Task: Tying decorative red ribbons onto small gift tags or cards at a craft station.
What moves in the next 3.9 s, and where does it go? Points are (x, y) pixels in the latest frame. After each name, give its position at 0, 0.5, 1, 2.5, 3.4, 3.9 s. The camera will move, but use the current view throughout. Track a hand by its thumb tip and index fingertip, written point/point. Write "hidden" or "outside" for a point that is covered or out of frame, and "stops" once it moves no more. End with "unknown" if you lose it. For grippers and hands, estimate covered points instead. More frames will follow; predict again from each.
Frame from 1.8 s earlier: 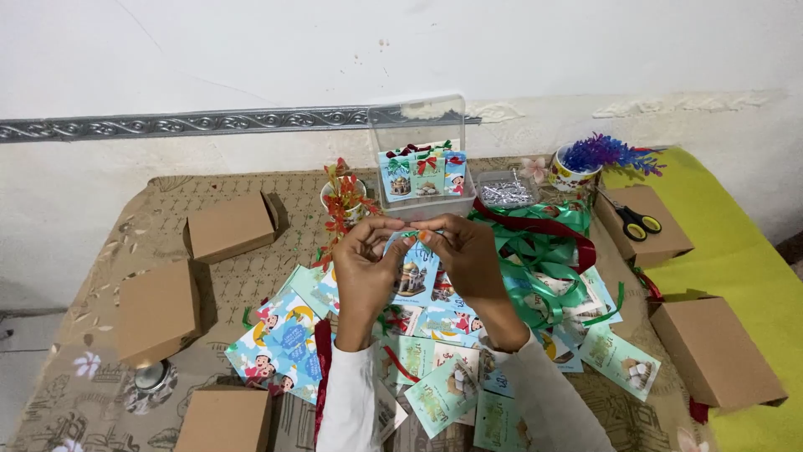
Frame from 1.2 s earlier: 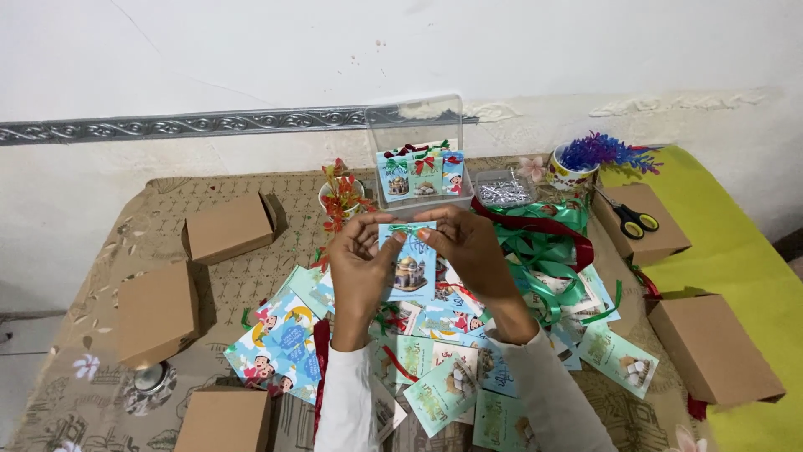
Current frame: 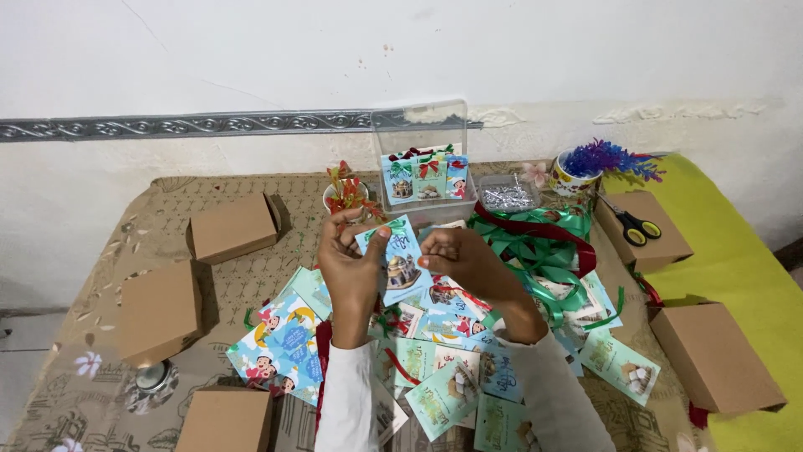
blue mosque card with green bow: (397, 261) (453, 185) (415, 178) (453, 179) stops
left hand: (381, 224)/(359, 209) (375, 236)/(348, 211) (367, 233)/(350, 215) (359, 234)/(354, 223) (343, 247)/(338, 237) (353, 252)/(349, 241)
right hand: (424, 255)/(421, 258) (477, 199)/(477, 201) (434, 187)/(433, 185) (475, 177)/(479, 180) (512, 183)/(525, 187) (503, 195)/(504, 192)

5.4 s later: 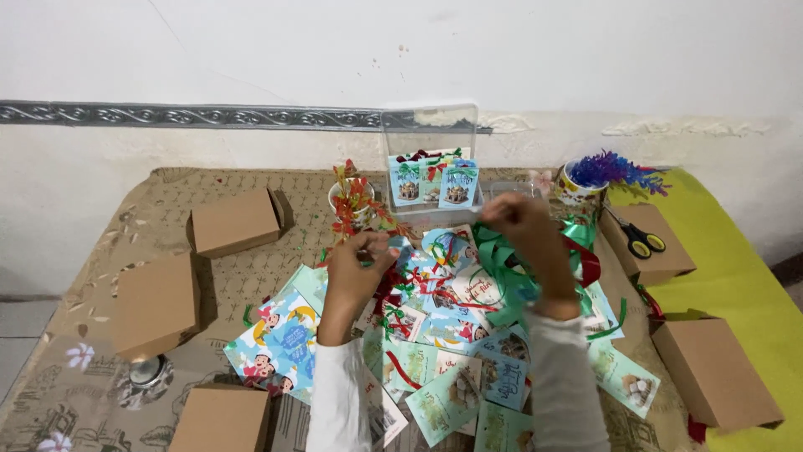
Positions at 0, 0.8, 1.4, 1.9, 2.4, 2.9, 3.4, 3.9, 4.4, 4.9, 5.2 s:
small silver twist tie: (481, 215) (413, 244) (419, 245) (394, 237) (383, 237) (377, 235) (384, 235) (386, 236) (385, 236) (418, 233) (416, 228)
left hand: (399, 250)/(390, 238) (400, 236)/(403, 237) (408, 235)/(411, 235) (387, 231)/(391, 230) (372, 232)/(377, 231) (365, 231)/(369, 229) (374, 231)/(378, 229) (375, 230)/(380, 231) (374, 232)/(379, 232) (416, 238)/(419, 233) (413, 231)/(416, 226)
right hand: (484, 211)/(484, 214) (422, 249)/(419, 245) (429, 252)/(426, 251) (479, 225)/(478, 221) (508, 206)/(510, 200) (523, 197)/(518, 197) (530, 168)/(527, 163) (527, 189)/(518, 185) (529, 187)/(527, 178) (464, 195)/(467, 188) (420, 221)/(422, 220)

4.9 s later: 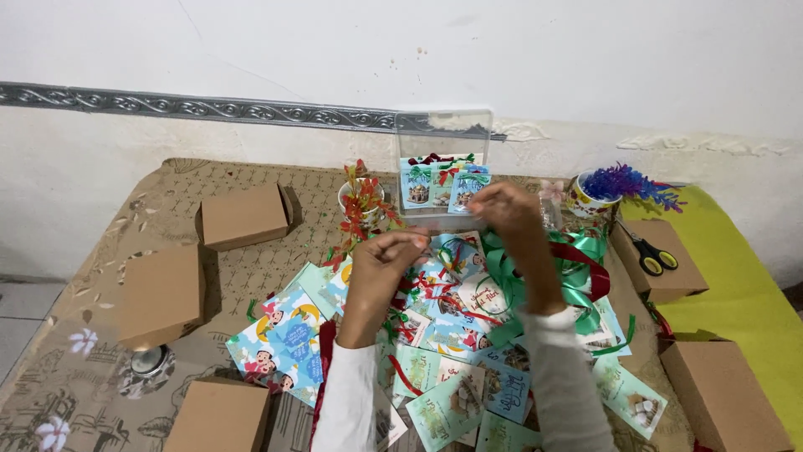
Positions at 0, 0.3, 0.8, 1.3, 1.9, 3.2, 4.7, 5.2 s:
left hand: (424, 242)/(428, 237) (422, 235)/(425, 230) (422, 231)/(425, 226) (416, 228)/(420, 224) (400, 225)/(400, 221) (430, 242)/(429, 222) (424, 247)/(430, 244) (416, 246)/(421, 241)
right hand: (474, 201)/(478, 194) (429, 226)/(431, 224) (443, 216)/(444, 211) (424, 238)/(419, 233) (431, 242)/(422, 249) (435, 234)/(431, 237) (442, 237)/(431, 241) (431, 248)/(422, 249)

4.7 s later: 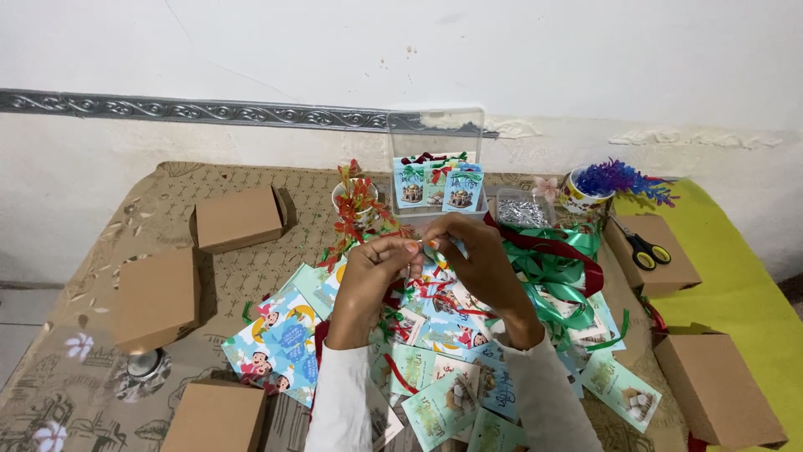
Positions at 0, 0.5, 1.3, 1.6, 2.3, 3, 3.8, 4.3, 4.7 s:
left hand: (416, 246)/(423, 243) (409, 245)/(413, 239) (413, 257)/(421, 255) (402, 256)/(415, 256) (406, 244)/(415, 236) (412, 260)/(419, 255) (402, 255)/(413, 253) (403, 249)/(412, 246) (409, 257)/(420, 253)
right hand: (434, 236)/(422, 240) (423, 246)/(414, 247) (425, 242)/(419, 248) (414, 244)/(408, 251) (424, 240)/(420, 237) (430, 247)/(418, 250) (421, 240)/(407, 239) (420, 242)/(410, 247) (422, 247)/(418, 248)

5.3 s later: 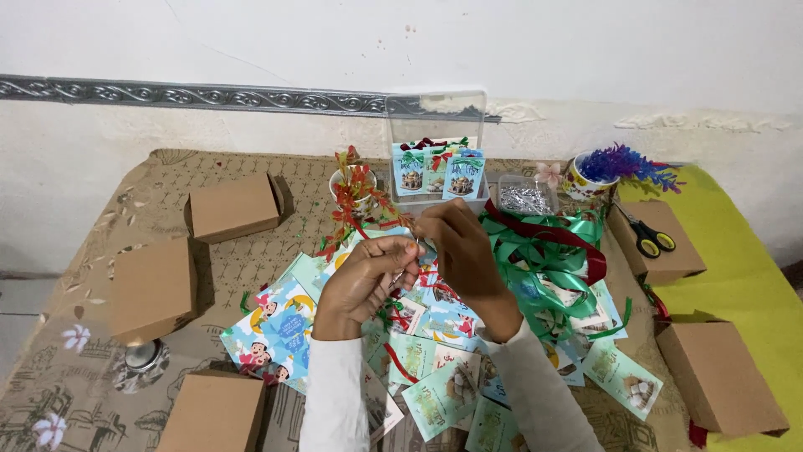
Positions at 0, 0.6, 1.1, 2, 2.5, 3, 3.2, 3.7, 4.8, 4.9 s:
small silver twist tie: (415, 241) (417, 231) (406, 240) (411, 234) (406, 232) (432, 213) (435, 206) (434, 214) hidden hidden
blue cartoon card with crescent moon: hidden hidden hidden hidden hidden hidden (353, 245) (341, 257) (406, 245) (413, 247)
left hand: (416, 250)/(420, 253) (410, 238)/(418, 236) (402, 250)/(408, 244) (401, 239)/(403, 232) (405, 243)/(403, 234) (356, 263)/(345, 251) (357, 270)/(346, 251) (321, 251)/(317, 246) (407, 233)/(397, 208) (410, 236)/(403, 210)
right hand: (422, 230)/(407, 231) (429, 226)/(423, 230) (416, 228)/(403, 230) (419, 212)/(423, 208) (407, 225)/(401, 221) (435, 204)/(436, 210) (437, 203)/(438, 209) (438, 204)/(435, 207) (419, 216)/(420, 234) (422, 213)/(423, 233)

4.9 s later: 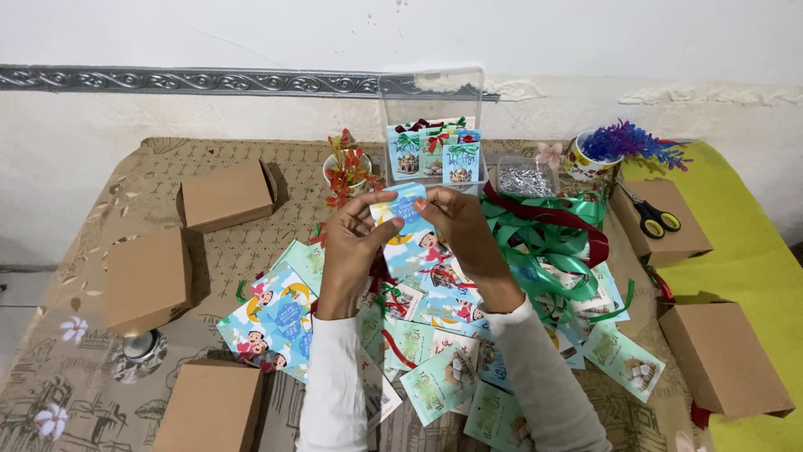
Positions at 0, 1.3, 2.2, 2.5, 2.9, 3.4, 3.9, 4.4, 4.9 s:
blue cartoon card with crescent moon: (408, 234) (402, 234) (405, 246) (402, 247) (403, 250) (403, 249) (401, 252) (425, 260) (432, 262)
left hand: (404, 222)/(397, 196) (392, 219)/(389, 193) (396, 215)/(393, 209) (395, 216)/(392, 211) (401, 212)/(400, 207) (397, 216)/(395, 211) (393, 227)/(392, 219) (364, 247)/(353, 237) (378, 263)/(363, 257)
right hand: (416, 199)/(418, 220) (417, 203)/(408, 189) (409, 207)/(405, 211) (409, 204)/(406, 211) (408, 209)/(406, 210) (407, 213)/(410, 217) (413, 220)/(414, 229) (429, 234)/(443, 238) (439, 211)/(443, 213)

